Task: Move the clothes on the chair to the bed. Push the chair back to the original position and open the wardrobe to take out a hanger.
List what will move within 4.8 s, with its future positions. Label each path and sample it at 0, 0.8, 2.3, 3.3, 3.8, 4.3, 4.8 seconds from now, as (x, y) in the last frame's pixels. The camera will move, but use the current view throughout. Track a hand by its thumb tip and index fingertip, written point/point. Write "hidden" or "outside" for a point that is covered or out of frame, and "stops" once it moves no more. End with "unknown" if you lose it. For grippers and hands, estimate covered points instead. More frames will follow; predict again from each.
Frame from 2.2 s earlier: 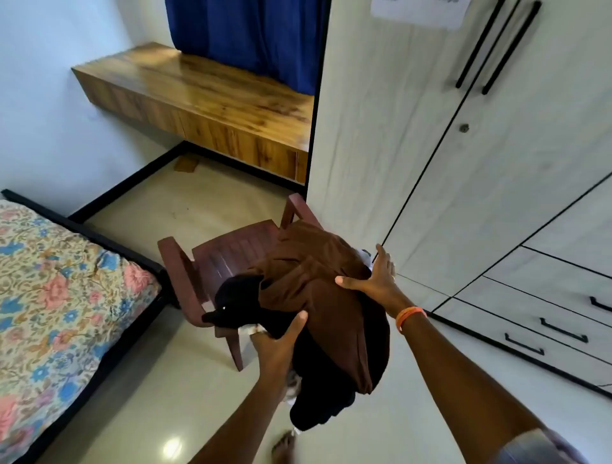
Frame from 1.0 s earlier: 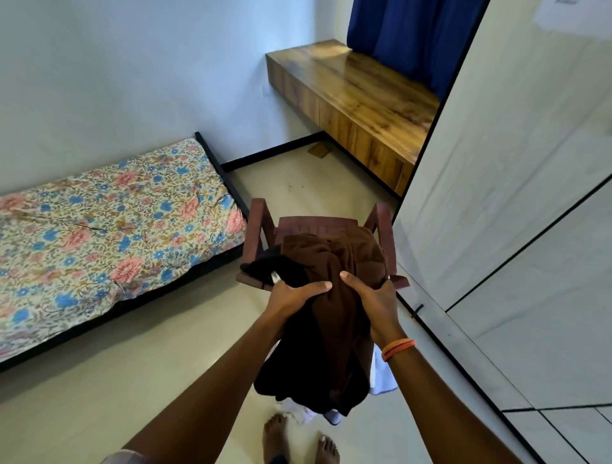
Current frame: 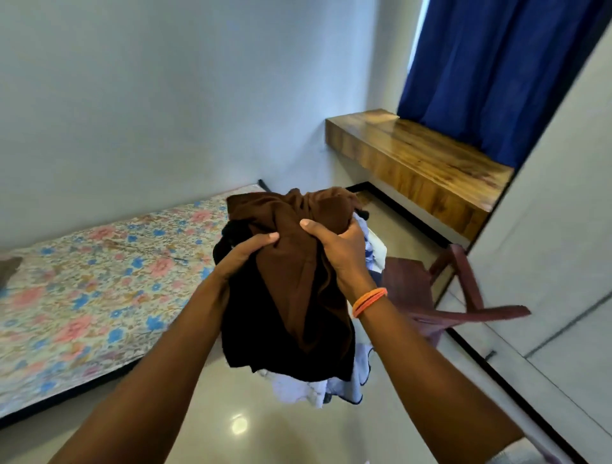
pile of clothes: (295, 292) (87, 244) outside hidden hidden hidden hidden
brown collared shirt: (295, 254) (93, 221) outside hidden hidden hidden hidden
maroon plastic chair: (430, 297) (430, 297) (430, 297) (430, 297) (384, 247) (408, 269) (385, 251)
left hand: (277, 236)/(282, 234) (67, 203)/(76, 208) (19, 231)/(14, 232) (291, 252)/(289, 253) (447, 299)/(432, 290) (376, 294)/(369, 296) (340, 238)/(335, 241)
right hand: (298, 221)/(322, 213) (82, 190)/(104, 189) (26, 224)/(24, 224) (314, 256)/(309, 255) (476, 295)/(475, 304) (493, 299)/(506, 309) (421, 263)/(422, 268)

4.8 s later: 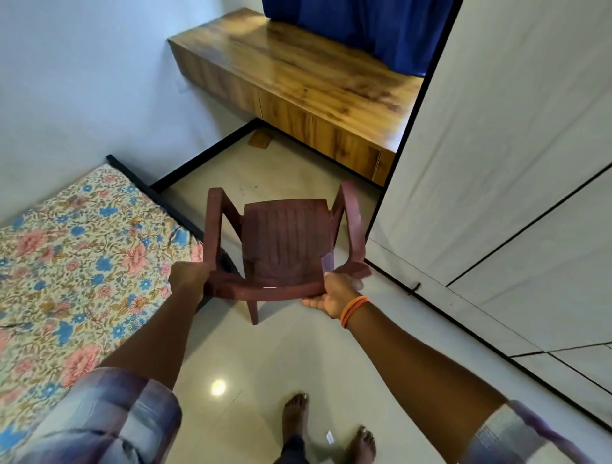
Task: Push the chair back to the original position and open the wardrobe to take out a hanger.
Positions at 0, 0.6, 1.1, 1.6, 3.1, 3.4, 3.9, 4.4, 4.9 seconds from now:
maroon plastic chair: (285, 249) (279, 223) stops
wardrobe door with paper notice: (516, 114) (516, 114) (516, 114) (516, 114) (554, 45) (554, 58) (505, 71) (444, 35) (487, 106)
left hand: (211, 271)/(205, 277) (417, 205)/(417, 212) outside outside outside outside (591, 93)/(582, 101) (443, 100)/(431, 86) (580, 99)/(589, 78)
right hand: (327, 276)/(331, 275) (518, 190)/(539, 197) outside outside outside outside (578, 119)/(588, 129) (437, 116)/(457, 116) (566, 112)/(570, 114)

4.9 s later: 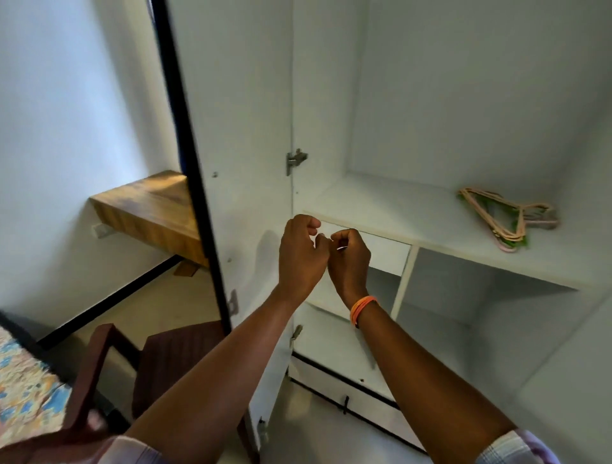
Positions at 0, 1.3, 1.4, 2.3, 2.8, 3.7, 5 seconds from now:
bunch of plastic hangers: (504, 217) (465, 211) (462, 211) (439, 167) (392, 175) (88, 388) outside
left hand: (320, 235)/(319, 223) (459, 221)/(457, 226) (461, 218)/(459, 220) (438, 182)/(440, 189) (394, 184)/(389, 196) outside outside

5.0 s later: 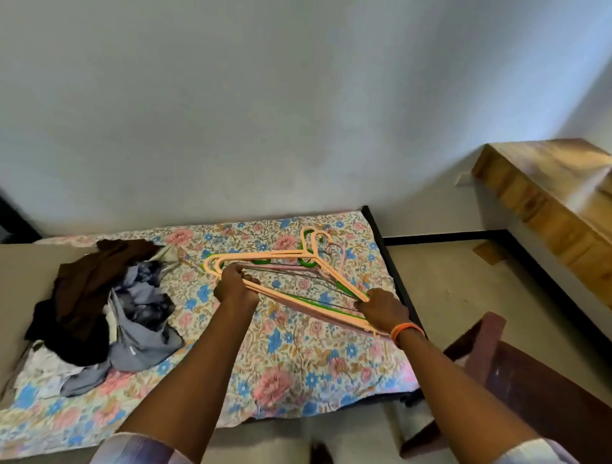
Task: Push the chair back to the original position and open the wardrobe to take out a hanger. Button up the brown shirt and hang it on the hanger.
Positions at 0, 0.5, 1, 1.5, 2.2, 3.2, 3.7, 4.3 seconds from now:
brown collared shirt: (91, 277) (91, 277) (91, 277) (91, 277) (91, 277) (88, 285) (142, 301) (184, 280)
bunch of plastic hangers: (301, 279) (307, 234) (301, 230) (296, 230) (272, 230) stops
left hand: (245, 274)/(238, 277) (272, 224)/(271, 225) (308, 237)/(311, 240) (297, 252)/(295, 251) (238, 286)/(235, 288) (126, 353)/(126, 351) (160, 325)/(157, 328) (194, 297)/(185, 297)
right hand: (357, 307)/(365, 311) (339, 242)/(342, 246) (324, 240)/(326, 245) (318, 239)/(325, 241) (259, 280)/(263, 275) (102, 288)/(110, 286) (184, 334)/(179, 321) (215, 278)/(209, 282)

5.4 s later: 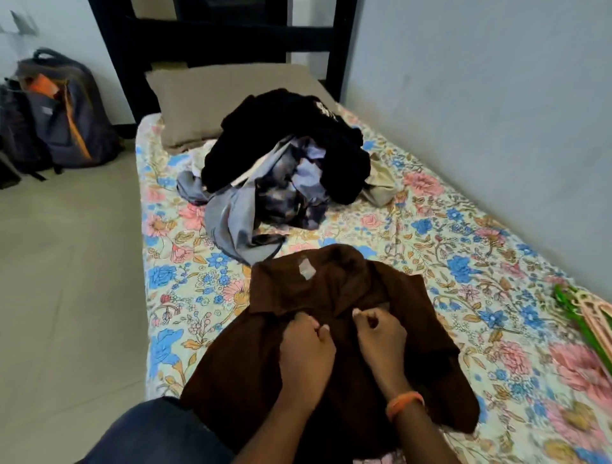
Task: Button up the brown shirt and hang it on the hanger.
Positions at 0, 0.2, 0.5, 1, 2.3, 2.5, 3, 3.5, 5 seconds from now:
brown collared shirt: (339, 359) (329, 359) (323, 357) (321, 361) (320, 368) (322, 369) (322, 369) (322, 369) (312, 352)
left hand: (322, 321)/(320, 327) (310, 320)/(316, 329) (310, 302)/(314, 306) (317, 297)/(323, 306) (328, 310)/(329, 313) (322, 307)/(328, 323) (320, 311)/(320, 322) (294, 298)/(288, 298) (301, 280)/(308, 291)
right hand: (355, 309)/(358, 327) (337, 296)/(351, 320) (344, 289)/(352, 284) (339, 302)/(346, 298) (327, 316)/(329, 313) (333, 314)/(331, 313) (328, 288)/(328, 299) (337, 278)/(335, 278) (332, 277)/(336, 278)

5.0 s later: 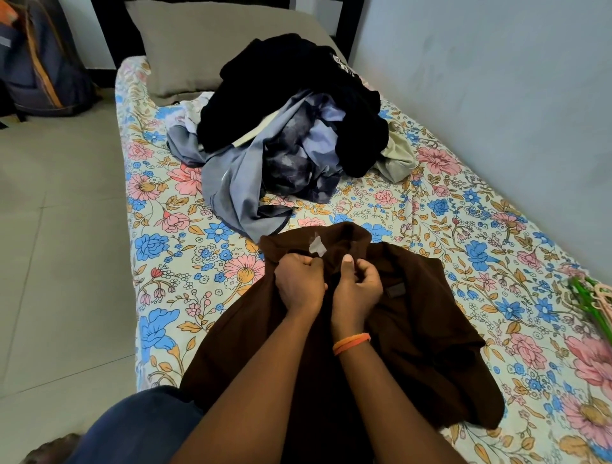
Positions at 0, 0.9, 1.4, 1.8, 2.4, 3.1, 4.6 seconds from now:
brown collared shirt: (335, 344) (341, 352) (340, 355) (340, 355) (338, 352) (338, 345) (345, 359)
left hand: (313, 259)/(320, 271) (323, 273)/(330, 277) (327, 272)/(329, 283) (319, 269)/(326, 284) (277, 242)/(268, 253) (276, 246)/(274, 247) (261, 257)/(257, 259)
right hand: (348, 258)/(352, 259) (336, 280)/(334, 276) (328, 282)/(330, 280) (335, 279)/(331, 279) (340, 235)/(359, 236) (384, 232)/(373, 237) (380, 248)/(378, 241)

